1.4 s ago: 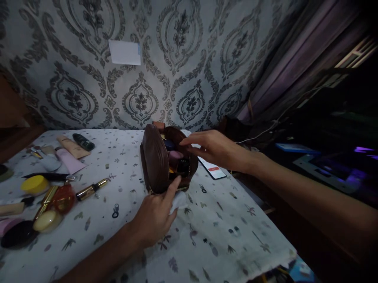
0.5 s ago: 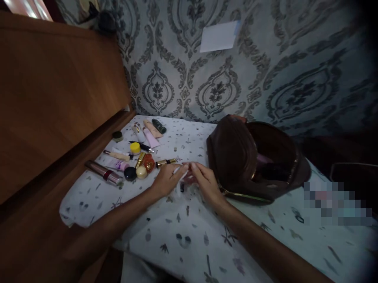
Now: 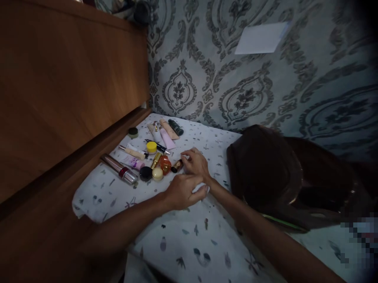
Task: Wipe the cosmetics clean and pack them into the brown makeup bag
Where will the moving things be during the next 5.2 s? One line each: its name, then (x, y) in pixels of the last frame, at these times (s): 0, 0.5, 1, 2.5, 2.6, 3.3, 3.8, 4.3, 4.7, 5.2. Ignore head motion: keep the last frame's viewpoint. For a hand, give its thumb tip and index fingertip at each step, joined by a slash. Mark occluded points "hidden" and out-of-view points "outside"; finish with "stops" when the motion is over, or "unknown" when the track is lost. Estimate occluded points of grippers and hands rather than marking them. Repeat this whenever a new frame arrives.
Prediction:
white wipe: (201, 188) (199, 188) (190, 168) (182, 160) (183, 159) (195, 174) (182, 165) (184, 163) (186, 161) (177, 156)
black cosmetic tube with silver cap: (159, 148) (160, 147) (202, 153) (196, 169) (197, 168) (201, 163) (198, 163) (204, 158) (194, 162) (191, 167)
left hand: (206, 187)/(198, 193) (205, 187)/(197, 189) (190, 164)/(191, 166) (189, 159)/(186, 154) (190, 160)/(187, 155) (199, 174)/(200, 172) (188, 165)/(185, 165) unknown
right hand: (181, 156)/(179, 154) (163, 150)/(164, 147) (203, 162)/(200, 166) (197, 186)/(195, 174) (198, 184)/(198, 174) (199, 183)/(199, 173) (199, 184)/(198, 171) (203, 179)/(203, 167) (197, 183)/(194, 169) (195, 186)/(192, 173)

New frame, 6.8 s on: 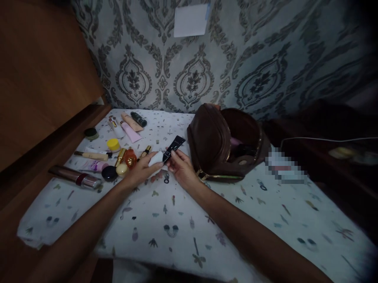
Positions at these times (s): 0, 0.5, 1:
white wipe: (157, 160) (155, 159) (146, 154)
black cosmetic tube with silver cap: (173, 149) (170, 143) (184, 136)
left hand: (166, 164)/(166, 160) (164, 161)/(158, 155) (156, 149)/(149, 149)
right hand: (170, 151)/(169, 152) (167, 159)/(165, 149) (181, 140)/(180, 136)

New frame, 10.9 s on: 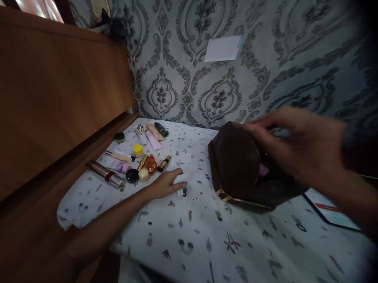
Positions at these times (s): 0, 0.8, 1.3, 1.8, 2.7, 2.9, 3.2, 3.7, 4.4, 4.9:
white wipe: hidden hidden hidden hidden (176, 174) (173, 174) (170, 172) (167, 169) (178, 175) (180, 183)
white tube with black cap: (122, 153) (122, 153) (121, 148) (119, 142) (175, 164) (172, 165) (168, 168) (175, 172) (177, 160) (181, 159)
right hand: (247, 125)/(248, 132) (134, 159)/(133, 160) (114, 155)/(118, 155) (125, 148)/(122, 145) (177, 179)/(174, 167) (175, 183)/(173, 169) (174, 188)/(178, 169) (179, 182)/(183, 182) (179, 180)/(183, 183) (189, 178)/(184, 182)

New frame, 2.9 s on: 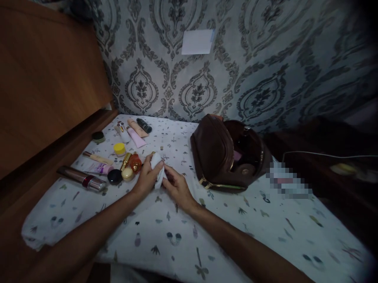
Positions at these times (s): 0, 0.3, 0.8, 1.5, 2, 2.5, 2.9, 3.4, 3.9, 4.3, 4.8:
white wipe: (158, 169) (154, 168) (151, 165) (162, 169) (165, 177) (164, 175) (167, 180) (158, 172) (165, 175) (162, 174) (159, 180)
white tube with black cap: (156, 161) (152, 164) (159, 167) (160, 155) (164, 153) (159, 154) (165, 159) (173, 160) (174, 168) (168, 169) (176, 166)
left hand: (162, 160)/(158, 156) (155, 154)/(153, 154) (153, 152)/(149, 152) (171, 164)/(167, 160) (175, 169)/(172, 162) (169, 162)/(164, 159) (172, 167)/(166, 157) (163, 171)/(164, 161) (173, 177)/(176, 166) (172, 171)/(173, 168) (163, 182)/(161, 178)
right hand: (160, 178)/(157, 164) (160, 183)/(162, 164) (164, 176)/(168, 176) (163, 175)/(168, 177) (172, 171)/(169, 175) (164, 180)/(170, 178) (168, 175)/(173, 175) (181, 164)/(184, 163) (178, 171)/(176, 167) (169, 178)/(167, 164) (177, 168)/(174, 172)

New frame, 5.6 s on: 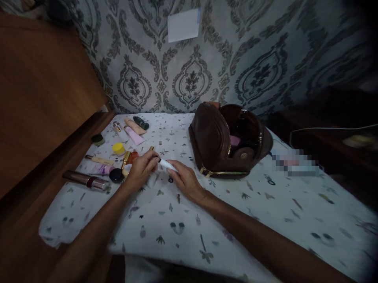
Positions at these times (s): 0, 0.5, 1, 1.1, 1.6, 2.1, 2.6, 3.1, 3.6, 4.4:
white tube with black cap: (168, 165) (168, 164) (167, 165) (168, 165) (167, 164) (166, 166) (171, 169) (268, 94) (247, 119) hidden
left hand: (158, 158)/(159, 163) (157, 156)/(159, 153) (158, 155)/(153, 165) (159, 157)/(159, 159) (160, 158)/(159, 158) (160, 157)/(158, 161) (161, 162)/(163, 156) (165, 167)/(168, 167) (168, 168)/(169, 172) (171, 172)/(170, 178)
right hand: (168, 169)/(163, 164) (169, 168)/(164, 163) (168, 170)/(163, 163) (169, 169)/(164, 163) (169, 168)/(163, 165) (167, 169)/(162, 170) (165, 174)/(166, 173) (263, 87)/(269, 61) (243, 121)/(240, 111) (243, 127)/(236, 126)

